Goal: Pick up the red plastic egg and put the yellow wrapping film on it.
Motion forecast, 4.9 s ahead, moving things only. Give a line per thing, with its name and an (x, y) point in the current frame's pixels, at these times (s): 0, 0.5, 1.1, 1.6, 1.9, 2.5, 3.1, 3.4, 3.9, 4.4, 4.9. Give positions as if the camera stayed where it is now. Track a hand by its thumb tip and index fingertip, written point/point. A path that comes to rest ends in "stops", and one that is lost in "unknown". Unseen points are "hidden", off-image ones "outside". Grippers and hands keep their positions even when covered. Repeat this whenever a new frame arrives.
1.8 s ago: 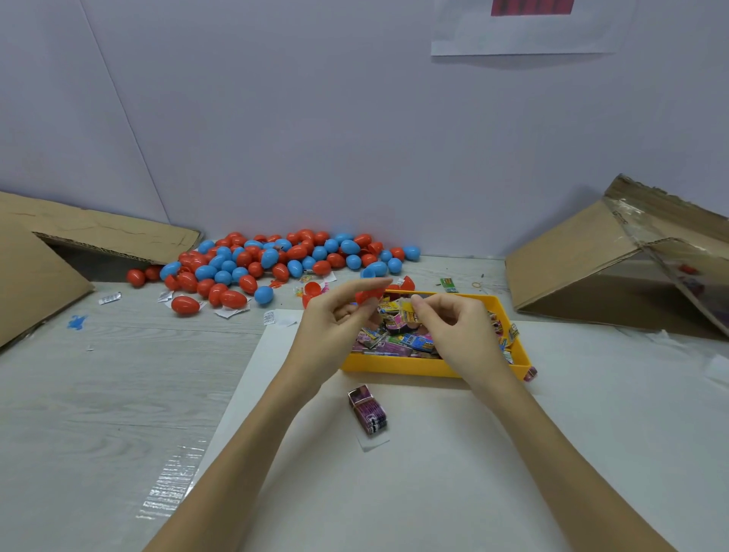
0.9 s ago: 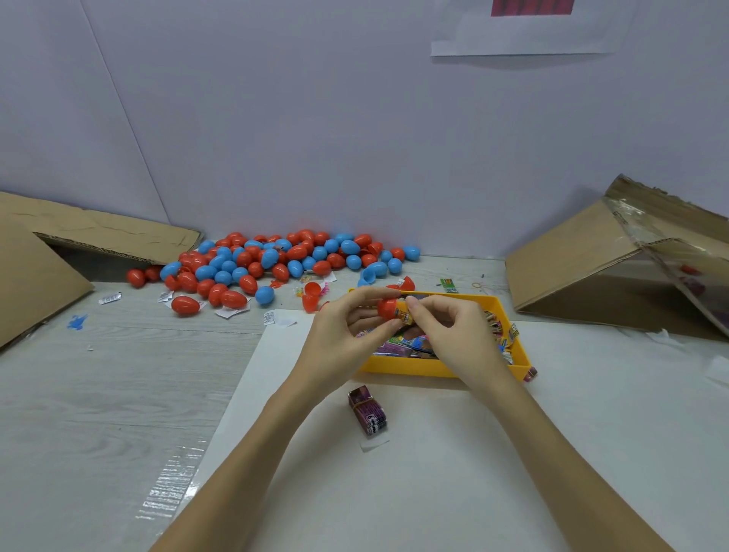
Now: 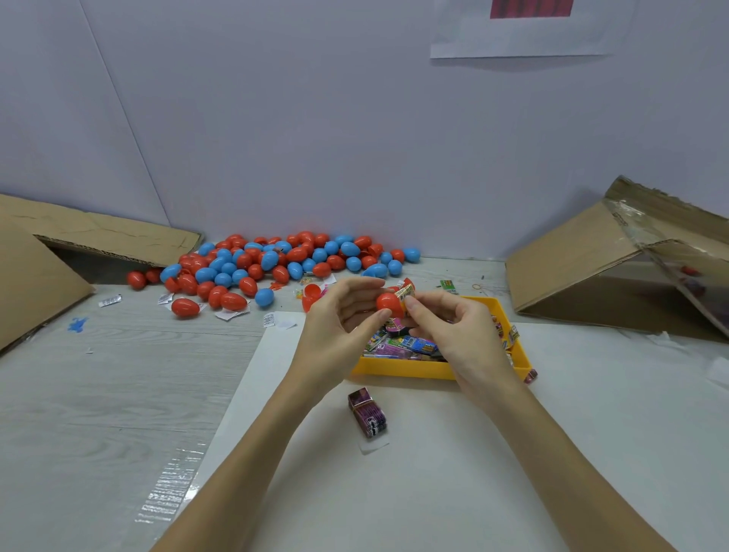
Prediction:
red plastic egg: (388, 304) (389, 306) (389, 303) (389, 303) (388, 301) (392, 301) (394, 301) (400, 319) (396, 310) (392, 310) (390, 312)
yellow wrapping film: (403, 294) (405, 298) (403, 294) (403, 297) (401, 300) (404, 309) (403, 310) (397, 317) (399, 307) (396, 309) (393, 311)
left hand: (389, 313)/(382, 282) (390, 313)/(386, 289) (389, 307)/(389, 287) (389, 308)/(389, 285) (395, 318)/(387, 277) (392, 315)/(387, 277) (393, 311)/(392, 277) (386, 311)/(393, 290) (396, 324)/(399, 290) (383, 324)/(387, 295) (381, 325)/(386, 299)
right hand: (408, 299)/(405, 293) (404, 300)/(402, 297) (407, 296)/(405, 293) (403, 299)/(402, 294) (402, 298)/(397, 294) (405, 297)/(391, 294) (401, 295)/(389, 308) (394, 301)/(374, 317) (387, 305)/(381, 307) (372, 305)/(382, 297) (371, 311)/(375, 299)

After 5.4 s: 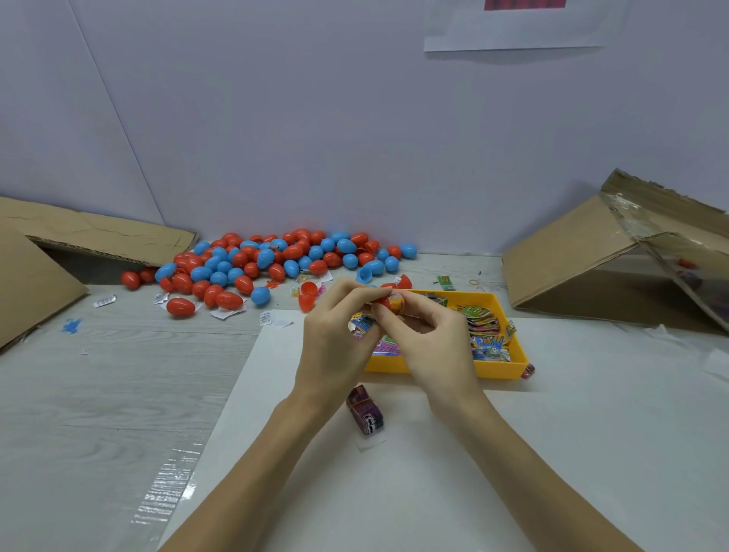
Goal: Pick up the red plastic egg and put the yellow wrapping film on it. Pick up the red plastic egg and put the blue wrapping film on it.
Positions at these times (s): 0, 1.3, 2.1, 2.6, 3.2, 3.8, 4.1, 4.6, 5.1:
yellow wrapping film: (395, 302) (380, 307) hidden hidden hidden hidden hidden hidden hidden
red plastic egg: (318, 267) (318, 267) (318, 267) (343, 286) (379, 312) (393, 306) (398, 302) (350, 287) (357, 293)
left hand: (379, 316)/(383, 286) (389, 318)/(385, 288) (354, 305)/(355, 300) (332, 261)/(324, 272) (394, 319)/(380, 313) (406, 319)/(390, 284) (393, 304)/(399, 283) (354, 290)/(351, 270) (357, 290)/(357, 267)
right hand: (376, 305)/(379, 288) (386, 303)/(385, 295) (463, 280)/(440, 287) (453, 288)/(434, 303) (442, 293)/(426, 305) (404, 303)/(394, 310) (406, 300)/(399, 283) (410, 333)/(420, 329) (420, 317)/(422, 317)

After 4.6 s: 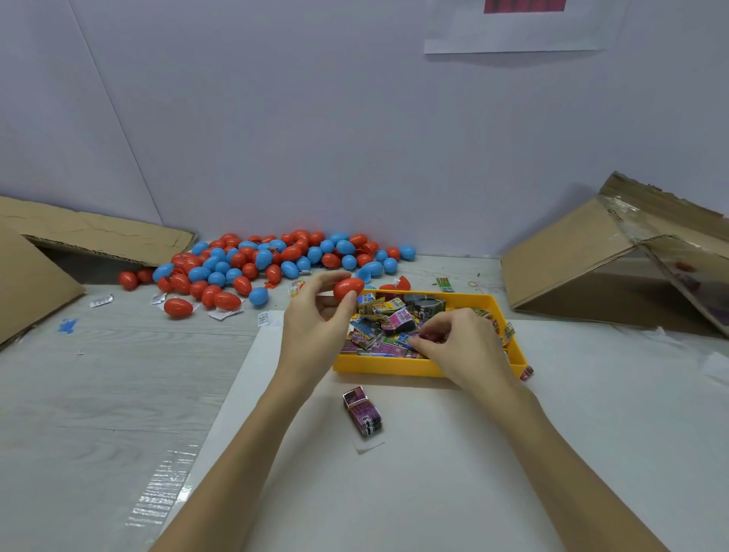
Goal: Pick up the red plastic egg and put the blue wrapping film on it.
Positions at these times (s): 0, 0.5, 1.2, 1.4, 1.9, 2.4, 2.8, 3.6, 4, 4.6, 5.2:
red plastic egg: (349, 288) (355, 294) (364, 312) (371, 306) (382, 299) (385, 309) (386, 310) (387, 302) (386, 300) (389, 298) (394, 297)
blue wrapping film: hidden (417, 320) (391, 305) (399, 307) (409, 305) (409, 307) (409, 307) (400, 296) (402, 296) (403, 300) (403, 307)
left hand: (353, 290)/(350, 271) (355, 291)/(356, 268) (390, 308)/(386, 307) (386, 303)/(393, 294) (386, 303)/(381, 287) (391, 312)/(386, 297) (391, 312)/(390, 294) (390, 314)/(383, 290) (388, 312)/(386, 285) (399, 316)/(392, 273) (392, 306)/(393, 273)
right hand: (409, 334)/(418, 330) (419, 318)/(420, 318) (403, 300)/(396, 305) (406, 301)/(403, 308) (418, 295)/(413, 312) (416, 298)/(409, 309) (415, 297)/(407, 317) (404, 299)/(409, 286) (406, 299)/(406, 283) (404, 301)/(396, 296) (398, 294)/(378, 305)

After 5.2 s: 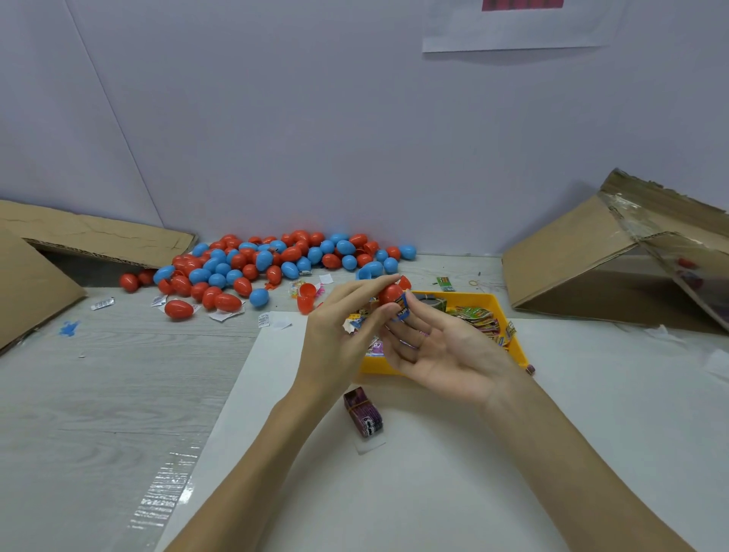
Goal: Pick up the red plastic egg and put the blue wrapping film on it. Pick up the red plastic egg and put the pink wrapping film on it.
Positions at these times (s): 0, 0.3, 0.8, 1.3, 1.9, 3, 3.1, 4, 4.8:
red plastic egg: (393, 297) (398, 304) (393, 303) (391, 300) (387, 312) (387, 302) (409, 286) hidden hidden
blue wrapping film: (403, 307) (401, 307) (404, 305) (399, 302) (395, 309) (394, 300) (417, 291) hidden hidden
left hand: (392, 306)/(392, 272) (387, 303)/(393, 277) (401, 318)/(401, 288) (399, 316)/(396, 275) (381, 325)/(384, 297) (391, 309)/(384, 269) (381, 293)/(377, 267) (342, 269)/(340, 269) (337, 262)/(339, 251)
right hand: (397, 294)/(378, 305) (396, 293)/(375, 306) (399, 292)/(382, 303) (398, 290)/(378, 296) (370, 315)/(390, 304) (404, 302)/(398, 296) (426, 287)/(414, 293) (450, 285)/(427, 301) (446, 288)/(425, 306)

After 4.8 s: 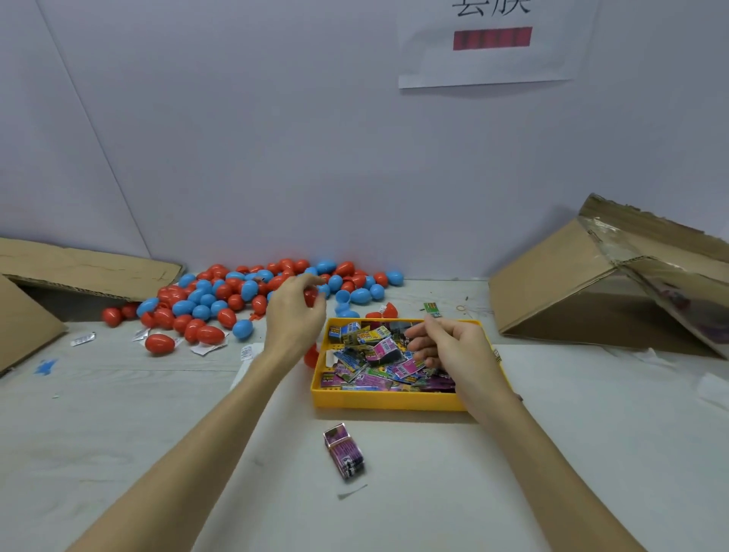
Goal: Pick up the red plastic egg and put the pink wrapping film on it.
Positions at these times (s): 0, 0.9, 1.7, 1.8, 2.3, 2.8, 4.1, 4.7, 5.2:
red plastic egg: (310, 296) (360, 340) (342, 343) (345, 343) (341, 344) (344, 347) (369, 333) (367, 327) (366, 325)
pink wrapping film: hidden (419, 356) (393, 333) (386, 332) (379, 339) (381, 342) (388, 323) (386, 315) (384, 316)
left hand: (320, 292)/(322, 280) (379, 349)/(367, 323) (369, 328)/(372, 339) (385, 337)/(376, 340) (367, 335)/(370, 334) (372, 340)/(372, 342) (378, 341)/(375, 314) (376, 335)/(359, 298) (374, 335)/(361, 297)
right hand: (428, 316)/(408, 335) (411, 356)/(419, 341) (396, 331)/(393, 329) (388, 334)/(385, 331) (394, 329)/(386, 322) (394, 316)/(385, 314) (390, 332)/(390, 322) (386, 325)/(388, 309) (381, 325)/(384, 307)

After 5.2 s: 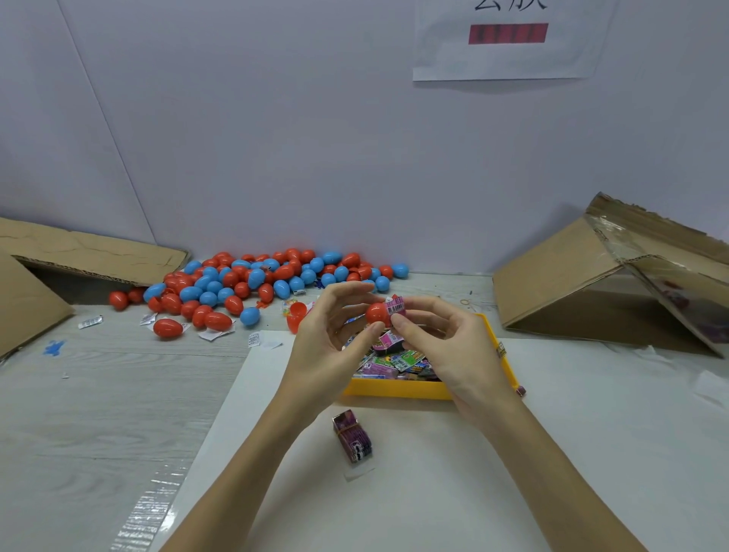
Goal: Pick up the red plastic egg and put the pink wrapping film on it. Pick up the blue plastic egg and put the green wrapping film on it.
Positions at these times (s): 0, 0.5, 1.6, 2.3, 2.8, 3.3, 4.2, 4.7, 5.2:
red plastic egg: (379, 314) (384, 313) (388, 317) (386, 323) (384, 327) (674, 246) hidden hidden hidden
pink wrapping film: (395, 306) (394, 320) (395, 309) (390, 317) (386, 323) (676, 246) hidden hidden hidden
blue plastic egg: (249, 318) (249, 318) (249, 318) (249, 318) (249, 318) (249, 318) (308, 319) (348, 320) (369, 317)
left hand: (386, 325)/(374, 287) (389, 327)/(386, 287) (394, 328)/(394, 296) (382, 343)/(388, 312) (383, 342)/(378, 308) (373, 326)/(369, 325) (274, 305)/(275, 294) (363, 322)/(361, 300) (352, 301)/(376, 306)
right hand: (393, 315)/(396, 298) (393, 311)/(384, 312) (394, 303)/(370, 316) (375, 322)/(384, 318) (380, 325)/(383, 320) (532, 240)/(506, 237) (407, 320)/(393, 322) (399, 323)/(385, 312) (380, 321)/(378, 304)

